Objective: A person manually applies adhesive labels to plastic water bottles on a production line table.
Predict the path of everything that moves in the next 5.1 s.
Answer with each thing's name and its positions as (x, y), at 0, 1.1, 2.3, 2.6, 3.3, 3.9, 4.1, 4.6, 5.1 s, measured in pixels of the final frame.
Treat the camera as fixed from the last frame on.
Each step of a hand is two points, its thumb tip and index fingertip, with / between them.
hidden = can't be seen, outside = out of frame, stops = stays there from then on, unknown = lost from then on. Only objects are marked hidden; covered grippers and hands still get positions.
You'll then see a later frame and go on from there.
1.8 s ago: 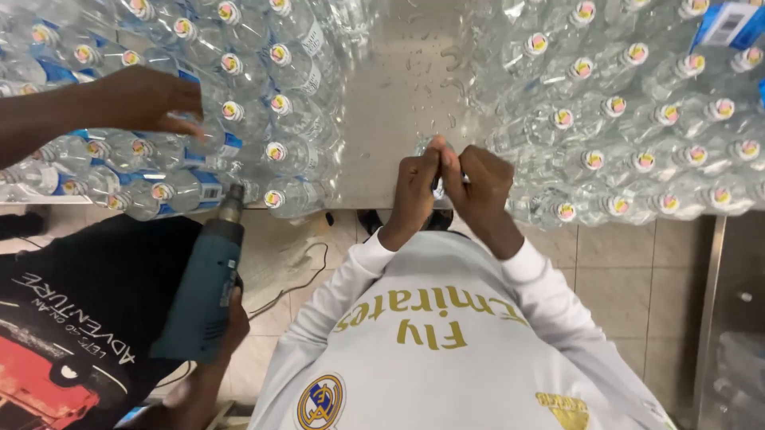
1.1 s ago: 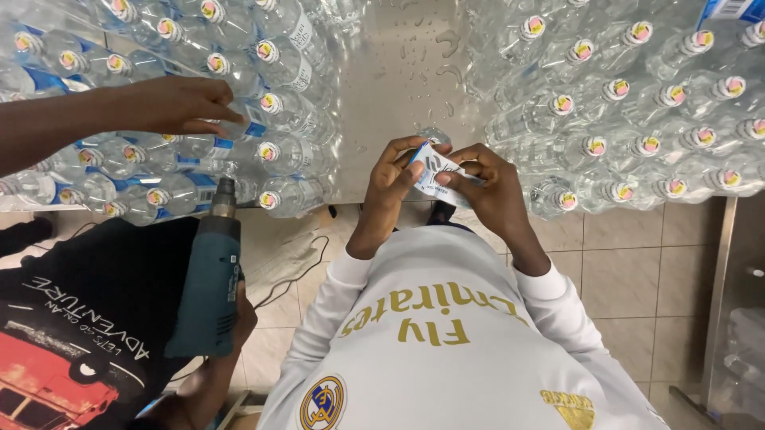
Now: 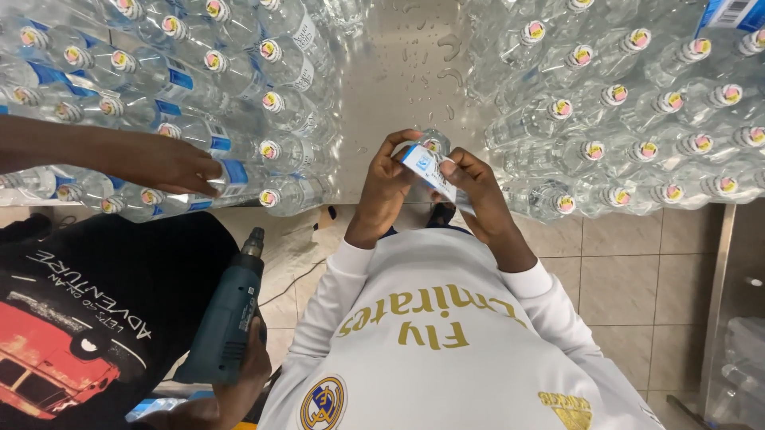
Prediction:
clear plastic water bottle: (433, 145) (433, 145) (430, 151) (429, 152) (427, 151) (366, 94) (334, 56) (327, 56) (327, 56)
blue and white label sleeve: (433, 173) (435, 171) (426, 146) (423, 153) (423, 160) (365, 109) (333, 66) hidden hidden
clear plastic water bottle: hidden hidden hidden hidden hidden hidden hidden (518, 67) (450, 152)
left hand: (424, 172)/(419, 129) (408, 135)/(428, 109) (416, 153)/(410, 117) (409, 157)/(411, 123) (401, 156)/(408, 129) (383, 198)/(382, 182) (387, 203)/(393, 194) (429, 192)/(436, 188) (453, 177)/(421, 123)
right hand: (442, 163)/(443, 174) (464, 161)/(464, 155) (450, 144)/(443, 133) (448, 157)/(452, 129) (455, 158)/(452, 129) (361, 120)/(389, 81) (338, 95)/(359, 52) (512, 31)/(533, 11) (432, 143)/(441, 123)

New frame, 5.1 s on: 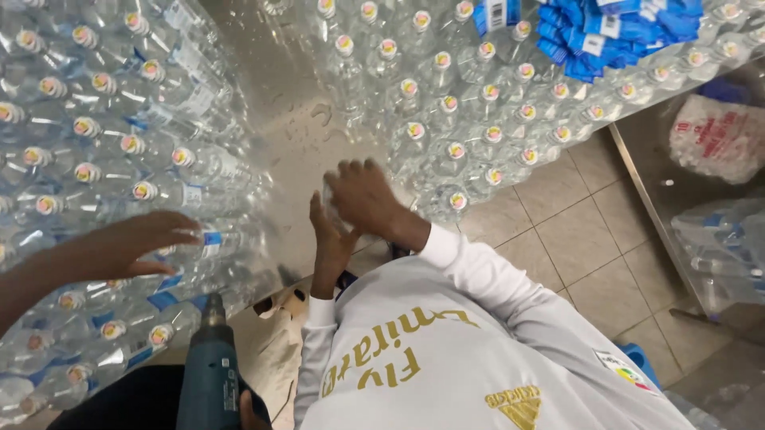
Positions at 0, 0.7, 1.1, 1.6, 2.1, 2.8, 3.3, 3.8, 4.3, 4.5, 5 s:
blue and white label sleeve: (496, 16) (483, 4) (385, 196) (318, 225) (363, 232) (354, 226) (335, 227) (338, 226) (348, 218) (357, 218) (345, 220)
left hand: (363, 222)/(315, 191) (342, 239)/(285, 222) (357, 235)/(320, 185) (315, 231)/(302, 214) (340, 236)/(339, 227) (326, 197)/(351, 234) (295, 205)/(313, 222) (335, 217)/(318, 203) (327, 230)/(320, 204) (348, 234)/(335, 202) (331, 218)/(312, 190)
right hand: (334, 202)/(332, 183) (474, 20)/(485, 26) (391, 210)/(380, 177) (349, 250)/(348, 228) (358, 183)/(381, 197) (340, 198)/(376, 209) (340, 240)/(345, 207) (344, 220)/(349, 211) (357, 210)/(359, 212) (376, 195)/(376, 204) (368, 226)/(367, 223)

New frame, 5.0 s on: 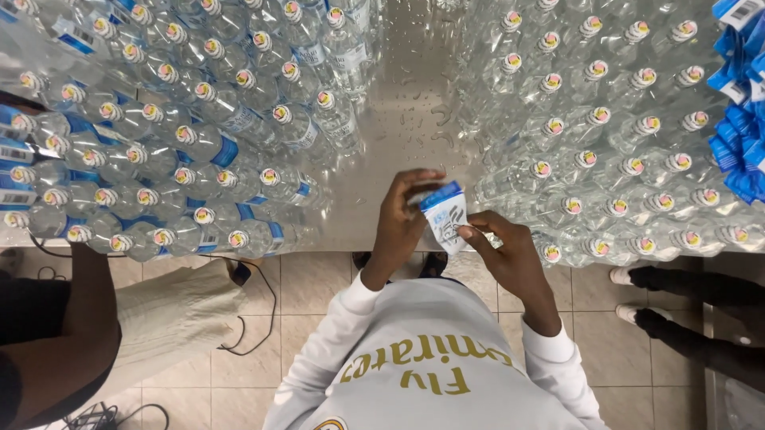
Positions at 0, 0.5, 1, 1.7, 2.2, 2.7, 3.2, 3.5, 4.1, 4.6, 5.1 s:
clear plastic water bottle: (430, 201) (430, 201) (438, 208) (440, 207) (437, 207) (437, 207) (414, 207) (358, 207) (298, 188) (302, 183) (318, 147)
blue and white label sleeve: (445, 216) (431, 203) (439, 203) (440, 204) (437, 213) (435, 219) (417, 216) (363, 216) (309, 198) (310, 191) (325, 156)
water bottle with blue label: (259, 236) (259, 236) (259, 236) (259, 236) (259, 236) (259, 236) (259, 236) (259, 236) (270, 198) (278, 170) (278, 168)
left hand: (435, 208)/(433, 175) (402, 192)/(408, 176) (425, 212)/(437, 186) (426, 210)/(425, 185) (420, 207)/(421, 186) (410, 213)/(415, 200) (384, 209)/(384, 205) (304, 255)/(269, 260) (295, 209)/(278, 220) (299, 184)/(275, 190) (321, 216)/(311, 206)
right hand: (465, 231)/(465, 228) (443, 232)/(440, 228) (460, 219)/(460, 213) (457, 211)/(453, 184) (453, 215)/(454, 193) (453, 228)/(462, 194) (400, 230)/(423, 205) (356, 228)/(372, 196) (303, 213)/(315, 178) (301, 205)/(320, 171) (317, 172)/(342, 145)

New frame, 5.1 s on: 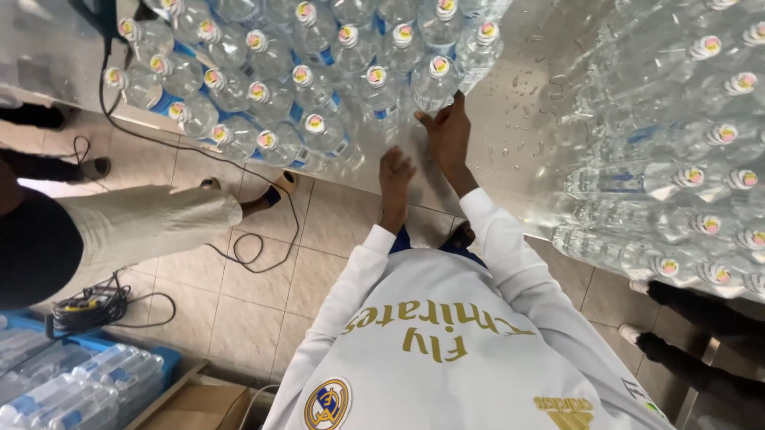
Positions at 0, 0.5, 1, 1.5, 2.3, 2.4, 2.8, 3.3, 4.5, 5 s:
clear plastic water bottle: hidden (559, 225) (600, 230) (512, 177) (521, 168) stops
blue and white label sleeve: hidden hidden hidden outside outside (716, 242) (588, 197) hidden (563, 203) (567, 212)
left hand: (407, 160)/(396, 147) (512, 224)/(519, 207) (593, 235)/(598, 205) (517, 200)/(504, 169) (540, 169)/(544, 142) (639, 239)/(623, 154) (589, 171)/(587, 183) (574, 172)/(553, 210) (541, 167)/(550, 165) (543, 188)/(547, 167)
right hand: (420, 112)/(454, 89) (561, 231)/(570, 218) (585, 231)/(612, 224) outside outside (754, 187)/(751, 178) (618, 176)/(629, 186) (523, 205)/(534, 225) (574, 199)/(583, 201) (595, 201)/(579, 195)

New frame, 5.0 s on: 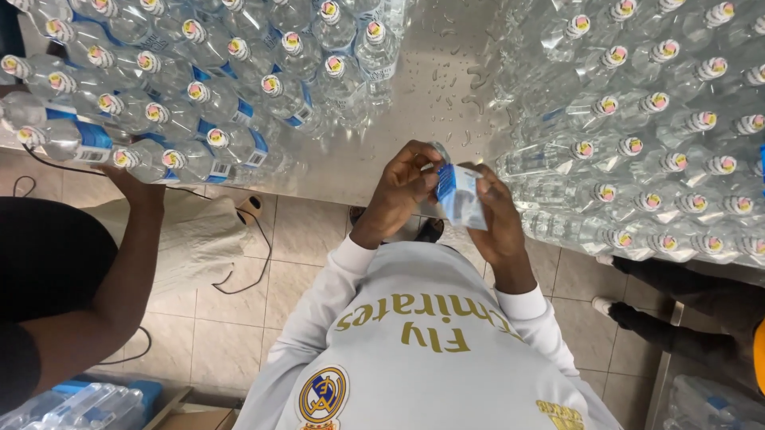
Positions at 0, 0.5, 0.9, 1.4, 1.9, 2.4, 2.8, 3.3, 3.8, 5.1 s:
clear plastic water bottle: (436, 156) (436, 156) (436, 156) (427, 157) (433, 164) (431, 161) (430, 160) (430, 160) (430, 161) (409, 161)
blue and white label sleeve: (460, 196) (447, 193) (446, 162) (429, 152) (433, 155) (431, 155) (430, 158) (432, 163) (430, 168) (402, 168)
left hand: (433, 176)/(437, 155) (418, 161)/(435, 144) (457, 137)/(431, 165) (435, 146)/(436, 138) (420, 150)/(432, 131) (412, 169)/(418, 133) (414, 170)/(421, 133) (409, 164)/(406, 135) (408, 163)/(411, 138) (373, 162)/(377, 162)
right hand: (481, 183)/(471, 178) (463, 190)/(468, 191) (461, 164)/(475, 154) (430, 185)/(439, 179) (446, 156)/(451, 150) (443, 170)/(447, 171) (446, 166)/(451, 141) (451, 162)/(450, 134) (451, 164)/(450, 141) (422, 179)/(429, 148)

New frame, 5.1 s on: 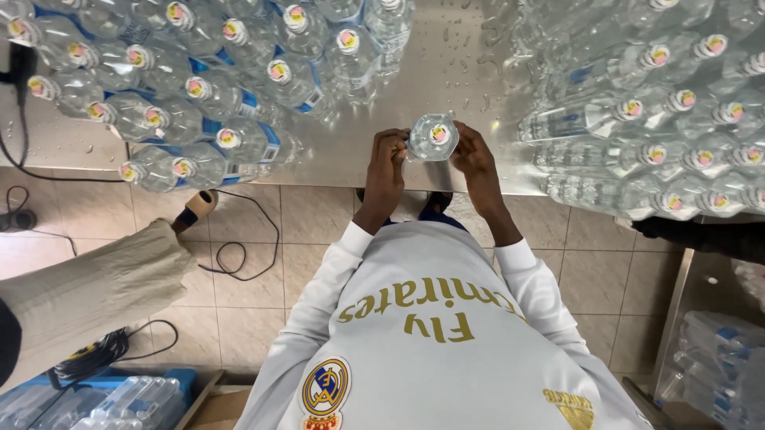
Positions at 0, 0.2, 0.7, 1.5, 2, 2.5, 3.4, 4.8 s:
clear plastic water bottle: (433, 139) (394, 135) (326, 131) (328, 132) (296, 128) (296, 129) (326, 143) hidden
blue and white label sleeve: (430, 149) (394, 145) (342, 134) hidden hidden hidden hidden hidden
water bottle with blue label: (251, 142) (251, 142) (251, 142) (251, 142) (250, 144) (249, 128) (281, 105) hidden
left hand: (401, 148)/(406, 147) (358, 144)/(361, 146) (300, 162)/(302, 161) (305, 164)/(305, 166) (284, 179)/(254, 170) (284, 164)/(252, 150) (291, 150)/(263, 124) (247, 162)/(197, 177)
right hand: (451, 158)/(456, 124) (398, 165)/(408, 125) (344, 155)/(345, 113) (324, 161)/(342, 119) (300, 150)/(314, 116) (297, 155)/(318, 123) (325, 169)/(342, 133) (407, 168)/(399, 152)

